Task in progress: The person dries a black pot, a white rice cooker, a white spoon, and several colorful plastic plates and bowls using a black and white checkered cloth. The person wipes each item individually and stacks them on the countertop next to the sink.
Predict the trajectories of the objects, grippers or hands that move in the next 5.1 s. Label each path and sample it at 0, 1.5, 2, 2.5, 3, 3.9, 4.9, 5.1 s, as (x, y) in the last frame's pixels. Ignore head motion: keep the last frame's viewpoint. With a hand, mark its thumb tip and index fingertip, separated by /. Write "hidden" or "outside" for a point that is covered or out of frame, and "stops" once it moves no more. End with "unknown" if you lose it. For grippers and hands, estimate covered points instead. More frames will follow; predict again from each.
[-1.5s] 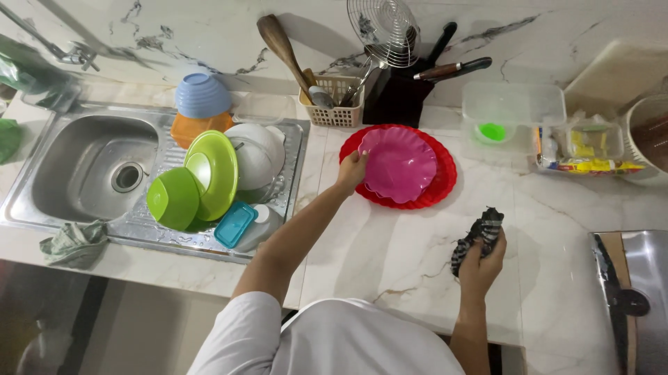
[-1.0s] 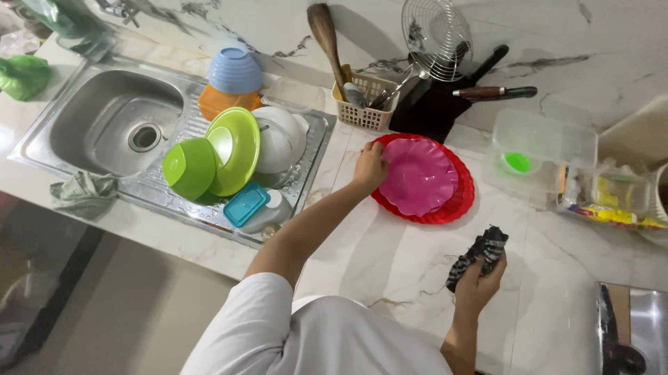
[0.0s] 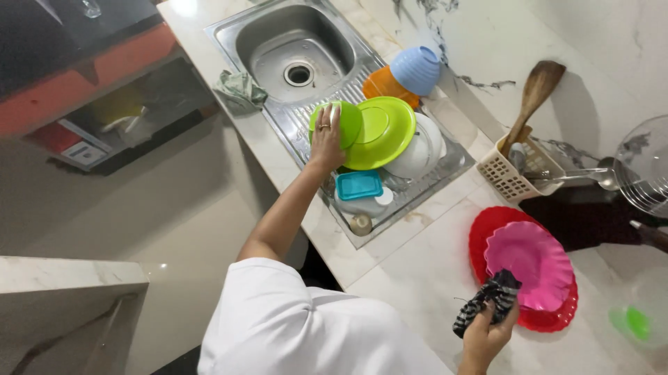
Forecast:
black and white checkered cloth: (488, 300) (472, 225) (437, 219) (429, 232) (425, 235) (481, 246) (519, 255) (468, 247)
green square bowl: (337, 124) (394, 185) (444, 241) (440, 243) (432, 246) (435, 236) (453, 237) (483, 247)
left hand: (340, 146)/(338, 108) (362, 172)/(363, 152) (419, 218)/(427, 196) (420, 223)/(429, 203) (416, 213)/(422, 203) (420, 217)/(417, 233) (420, 210)/(435, 222) (430, 231)/(440, 241)
right hand: (490, 302)/(509, 290) (462, 234)/(500, 227) (432, 233)/(452, 211) (421, 248)/(431, 230) (396, 268)/(420, 239) (467, 263)/(494, 239) (506, 252)/(525, 238) (430, 250)/(450, 235)

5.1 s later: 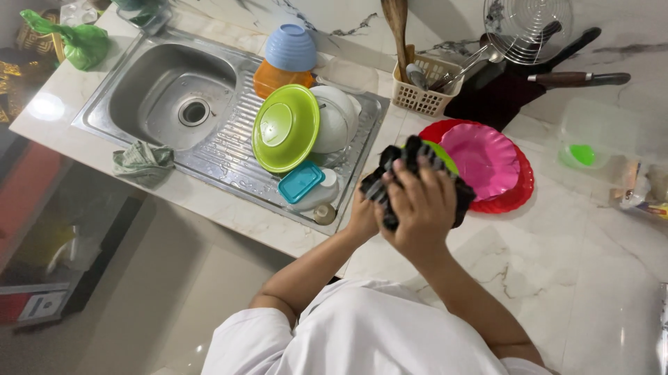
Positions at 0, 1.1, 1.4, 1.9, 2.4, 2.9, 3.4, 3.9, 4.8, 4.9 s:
black and white checkered cloth: (409, 177) (436, 217) (401, 184) (385, 229) (444, 251) (460, 267) (481, 241) (497, 212) (519, 192) (518, 191)
pink scalloped plate: (481, 160) (481, 160) (481, 160) (481, 160) (481, 160) (481, 160) (481, 160) (485, 184) stops
green square bowl: (436, 162) (410, 189) (413, 205) (409, 209) (401, 147) (468, 155) (470, 158) (469, 160) (478, 157) (476, 158)
left hand: (380, 179)/(394, 182) (377, 178)/(393, 181) (379, 191)/(385, 174) (379, 195)/(385, 181) (370, 135)/(374, 131) (438, 142)/(446, 122) (441, 144)/(443, 130) (444, 148)/(434, 135) (452, 153)/(435, 144) (449, 156)/(432, 147)
right hand: (381, 199)/(390, 176) (419, 222)/(438, 206) (397, 203)/(409, 174) (381, 231)/(379, 223) (446, 254)/(435, 242) (467, 267)/(469, 249) (492, 222)/(485, 225) (509, 187)/(502, 186) (524, 167)/(515, 168) (522, 165)/(513, 168)

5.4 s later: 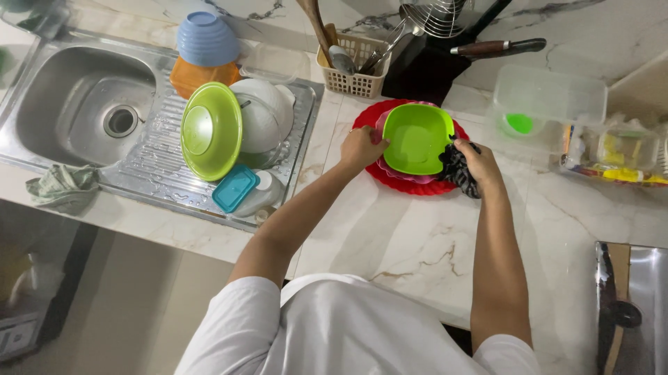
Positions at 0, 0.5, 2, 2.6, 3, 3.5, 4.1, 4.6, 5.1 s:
black and white checkered cloth: (460, 169) (484, 177) (459, 160) (463, 160) (465, 163) (466, 186) (450, 198) (444, 171) (327, 143)
pink scalloped plate: (412, 175) (412, 174) (394, 168) (390, 166) stops
blue ribbed bowl: (207, 40) (207, 40) (207, 40) (207, 40) (207, 40) (207, 40) (219, 42) (217, 35) (314, 171)
left hand: (388, 140)/(373, 136) (386, 144)/(370, 136) (382, 144)/(371, 149) (375, 161)/(373, 157) (368, 149)/(360, 138) (247, 53)/(230, 44) (199, 52)/(203, 52) (189, 41)/(195, 42) (297, 164)/(306, 162)
right hand: (458, 140)/(454, 146) (489, 150)/(482, 146) (452, 138)/(451, 140) (453, 136)/(452, 141) (458, 139)/(459, 139) (482, 165)/(480, 166) (465, 179)/(464, 180) (469, 160)/(458, 160) (306, 108)/(317, 104)

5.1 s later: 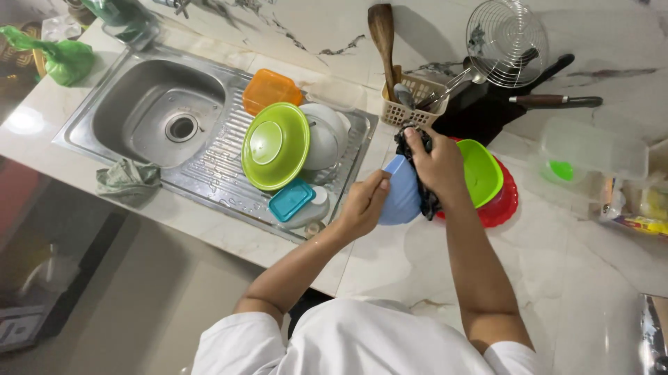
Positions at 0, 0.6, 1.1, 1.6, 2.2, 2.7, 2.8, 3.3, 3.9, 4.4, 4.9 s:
black and white checkered cloth: (420, 167) (400, 176) (454, 178) (430, 196) (436, 248) (439, 223) (388, 230) (393, 237) (409, 223) (387, 223) (410, 214)
blue ribbed bowl: (399, 192) (419, 164) (400, 182) (386, 190) (403, 225) (396, 245) (405, 230) (421, 234) (416, 243) (414, 222) (425, 238)
left hand: (385, 183)/(390, 183) (364, 173)/(373, 164) (349, 169)/(364, 168) (341, 180)/(352, 174) (359, 186)/(386, 204) (379, 217)/(391, 217) (372, 206)/(387, 204) (394, 217)/(398, 197) (394, 220)/(401, 201) (385, 213)/(383, 186) (400, 216)/(405, 195)
right hand: (410, 133)/(413, 132) (364, 197)/(374, 171) (456, 179)/(463, 157) (434, 179)/(442, 169) (417, 247)/(435, 242) (435, 232)/(462, 205) (382, 244)/(393, 224) (388, 233)/(397, 213) (399, 230)/(401, 222) (378, 221)/(386, 200) (403, 225)/(405, 216)

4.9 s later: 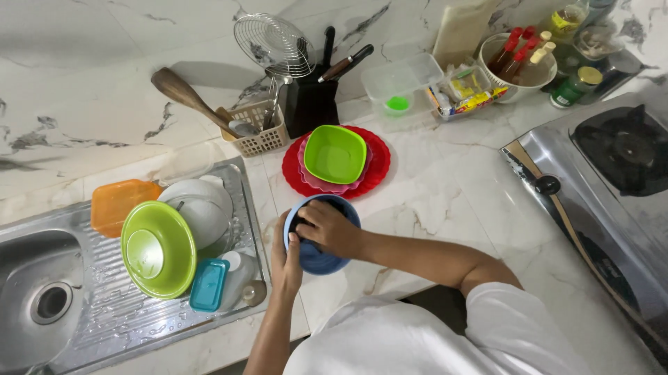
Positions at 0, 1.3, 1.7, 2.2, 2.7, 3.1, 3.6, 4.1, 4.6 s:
black and white checkered cloth: (302, 224) (326, 202) (363, 250) (381, 244) (376, 244) (374, 247) (364, 255) (357, 255) (356, 239)
blue ribbed bowl: (323, 234) (309, 236) (314, 162) (338, 147) stops
lime green round plate: (159, 249) (159, 249) (159, 249) (159, 249) (159, 249) (159, 249) (159, 249) (144, 250) (98, 230)
left hand: (294, 232)/(288, 212) (298, 236)/(301, 235) (278, 161)/(275, 161) (306, 139)/(302, 139) (301, 150)/(294, 153) (312, 140)/(296, 151) (216, 216)/(150, 209) (177, 251)/(130, 243) (111, 269)/(89, 261)
right hand: (304, 236)/(299, 229) (338, 199)/(320, 205) (369, 231)/(359, 236) (388, 221)/(376, 226) (383, 221)/(371, 225) (379, 225)/(365, 230) (365, 232)/(354, 238) (358, 232)/(347, 237) (355, 208)/(339, 223)

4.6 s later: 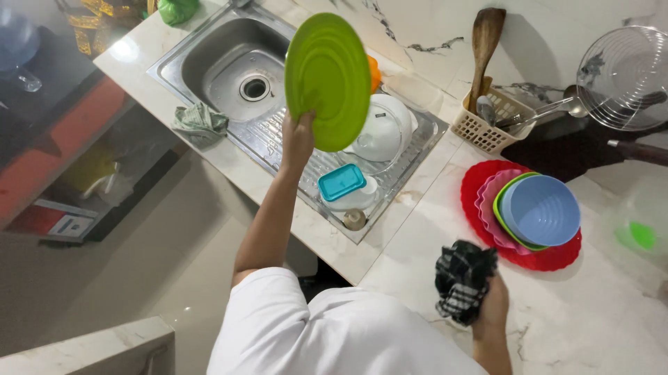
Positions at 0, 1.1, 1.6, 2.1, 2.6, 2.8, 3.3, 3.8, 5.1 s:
black and white checkered cloth: (463, 280) (521, 211) (511, 214) (507, 210) (506, 213) (448, 237) (566, 246) (464, 206) (505, 190)
lime green round plate: (327, 81) (464, 231) (456, 232) (461, 243) (474, 251) (473, 226) (468, 197) (481, 232) (456, 235)
left hand: (311, 113)/(307, 95) (410, 217)/(424, 217) (400, 213)/(415, 213) (404, 218)/(414, 221) (419, 222)/(432, 224) (409, 192)/(428, 195) (389, 159)/(404, 155) (431, 195)/(434, 201) (421, 195)/(417, 219)
right hand: (494, 261)/(467, 254) (468, 214)/(507, 188) (453, 220)/(487, 195) (455, 220)/(490, 195) (455, 228)/(491, 197) (410, 277)/(434, 227) (522, 232)/(540, 218) (415, 228)/(438, 205) (480, 203)/(486, 191)

